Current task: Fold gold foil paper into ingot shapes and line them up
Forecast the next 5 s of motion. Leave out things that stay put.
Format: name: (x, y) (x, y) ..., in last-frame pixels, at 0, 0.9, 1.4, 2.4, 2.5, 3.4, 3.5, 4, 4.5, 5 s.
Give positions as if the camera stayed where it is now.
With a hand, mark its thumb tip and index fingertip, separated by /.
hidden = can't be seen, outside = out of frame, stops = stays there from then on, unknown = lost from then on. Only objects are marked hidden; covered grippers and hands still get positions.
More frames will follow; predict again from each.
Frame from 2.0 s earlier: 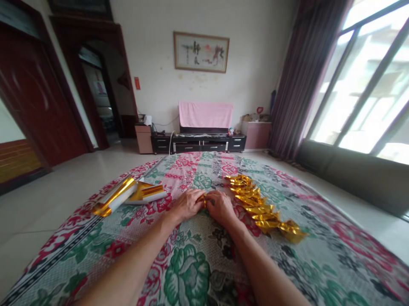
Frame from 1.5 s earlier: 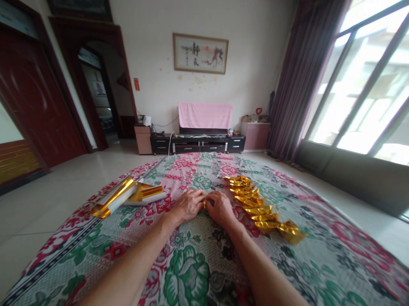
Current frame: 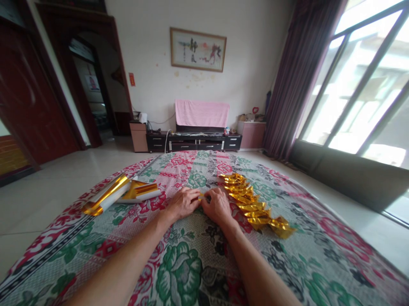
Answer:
left hand: (200, 201)/(203, 198) (200, 201)/(202, 199) (201, 201)/(205, 199) (188, 206)/(196, 206) (190, 206)/(196, 207) (194, 198)/(196, 200) (195, 198)/(197, 200) (195, 199)/(197, 201) (197, 198)/(197, 201) (192, 200)/(193, 201)
right hand: (205, 199)/(205, 198) (207, 198)/(205, 197) (208, 198)/(200, 197) (201, 197)/(197, 200) stops

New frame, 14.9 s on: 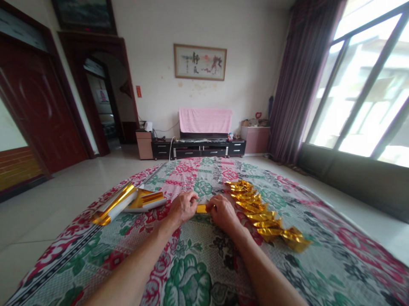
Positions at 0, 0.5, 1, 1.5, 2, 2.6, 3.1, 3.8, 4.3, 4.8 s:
left hand: (194, 202)/(198, 200) (199, 206)/(204, 211) (200, 211)/(204, 212) (200, 211)/(205, 211) (200, 210)/(203, 211) (199, 210)/(201, 214) (199, 212)/(202, 212) (195, 205)/(202, 206) stops
right hand: (214, 208)/(208, 211) (211, 208)/(207, 210) (212, 206)/(207, 210) (212, 208)/(206, 207) (206, 215)/(202, 214) (206, 213)/(202, 213) (206, 210)/(204, 215) (207, 208)/(205, 212) stops

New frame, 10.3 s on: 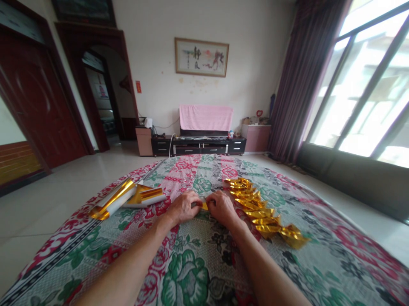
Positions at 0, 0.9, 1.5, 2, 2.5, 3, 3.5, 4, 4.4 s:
small folded gold foil piece: (204, 206) (204, 205) (203, 203) (203, 201) (203, 201) (202, 200) (203, 197) stops
left hand: (200, 207)/(203, 208) (201, 207)/(203, 210) (198, 202)/(198, 208) (197, 197)/(195, 203) (197, 197)/(195, 202) (197, 203)/(201, 203) (198, 195)/(202, 198) (201, 199)/(204, 196) (201, 199)/(204, 197)
right hand: (212, 202)/(207, 203) (212, 205)/(207, 208) (211, 204)/(205, 206) (211, 201)/(207, 200) (211, 201)/(208, 200) (211, 204)/(206, 203) (211, 197)/(206, 197) (210, 196)/(205, 195) (208, 197)/(204, 195)

